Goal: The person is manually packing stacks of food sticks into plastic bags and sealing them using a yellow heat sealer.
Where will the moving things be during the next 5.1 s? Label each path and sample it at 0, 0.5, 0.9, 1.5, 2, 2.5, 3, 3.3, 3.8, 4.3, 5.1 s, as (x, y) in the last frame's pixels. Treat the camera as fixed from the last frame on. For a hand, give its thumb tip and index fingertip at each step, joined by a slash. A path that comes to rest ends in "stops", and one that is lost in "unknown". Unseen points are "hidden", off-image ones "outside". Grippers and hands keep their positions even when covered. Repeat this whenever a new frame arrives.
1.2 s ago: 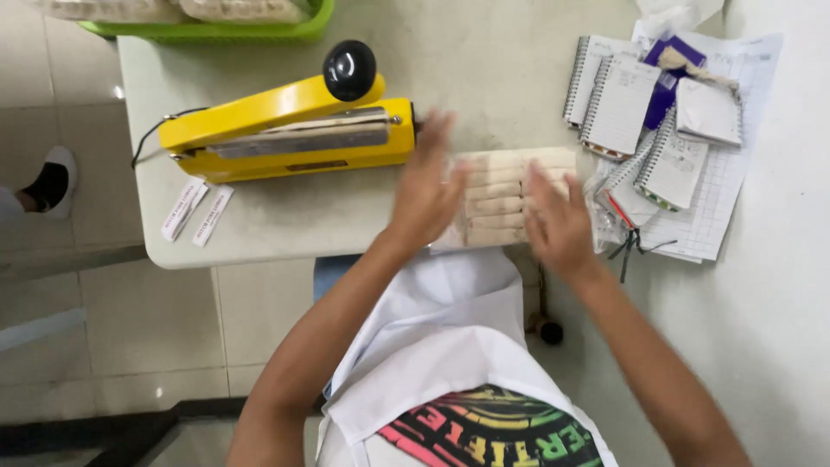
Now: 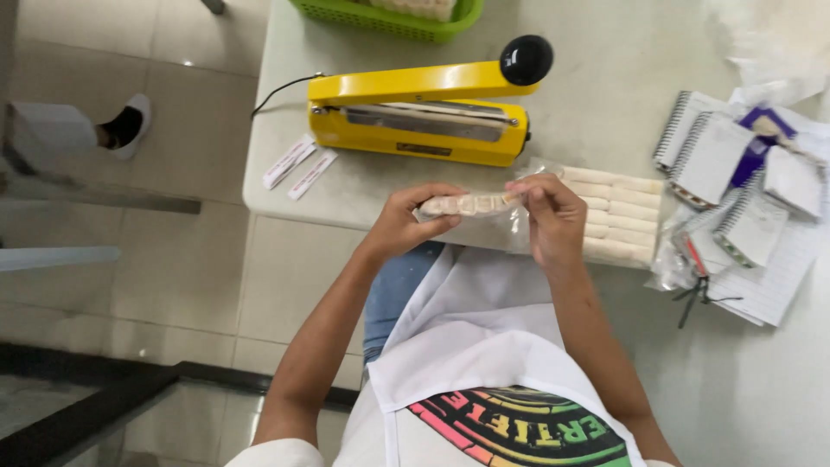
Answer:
clear plastic bag of food sticks: (472, 208) (453, 201) (487, 225) (424, 168) (420, 170) (416, 172) (414, 172) (421, 170) (445, 194) (463, 187) (465, 189)
white printed paper label: (313, 174) (313, 174) (313, 174) (313, 174) (313, 174) (313, 174) (313, 174) (313, 174) (313, 174) (318, 170) (302, 198)
left hand: (461, 222)/(460, 193) (421, 190)/(430, 192) (477, 235)/(470, 191) (412, 162)/(406, 146) (406, 159)/(403, 146) (408, 158)/(400, 147) (405, 163)/(400, 150) (410, 183)/(409, 150) (329, 186)/(319, 169) (308, 195)/(299, 185) (305, 207)/(297, 206)
right hand: (537, 190)/(521, 190) (472, 200)/(474, 189) (525, 175)/(527, 176) (496, 52)/(501, 51) (502, 87)/(515, 101) (507, 90)/(513, 104) (506, 82)/(510, 101) (505, 102)/(521, 99) (481, 192)/(484, 195) (504, 179)/(504, 183) (506, 181)/(503, 186)

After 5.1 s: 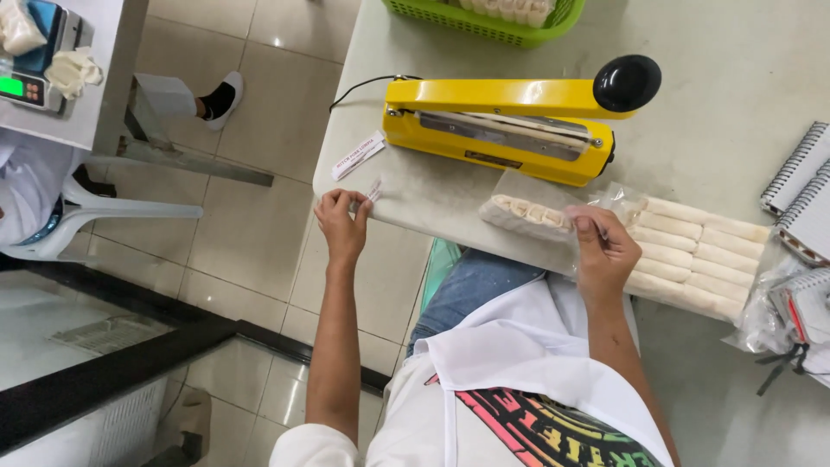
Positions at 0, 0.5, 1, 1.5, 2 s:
clear plastic bag of food sticks: (532, 214) (533, 211) (531, 222) (545, 222) (565, 228)
white printed paper label: (367, 196) (387, 212) (550, 206) (560, 208) hidden
left hand: (369, 204)/(361, 203) (364, 213)/(362, 205) (540, 186)/(540, 187) (555, 180)/(554, 188) (577, 225)/(575, 217)
right hand: (578, 215)/(574, 218) (568, 220)/(571, 214) (566, 234)/(564, 228) (563, 241)/(568, 223) (565, 233)/(566, 226)

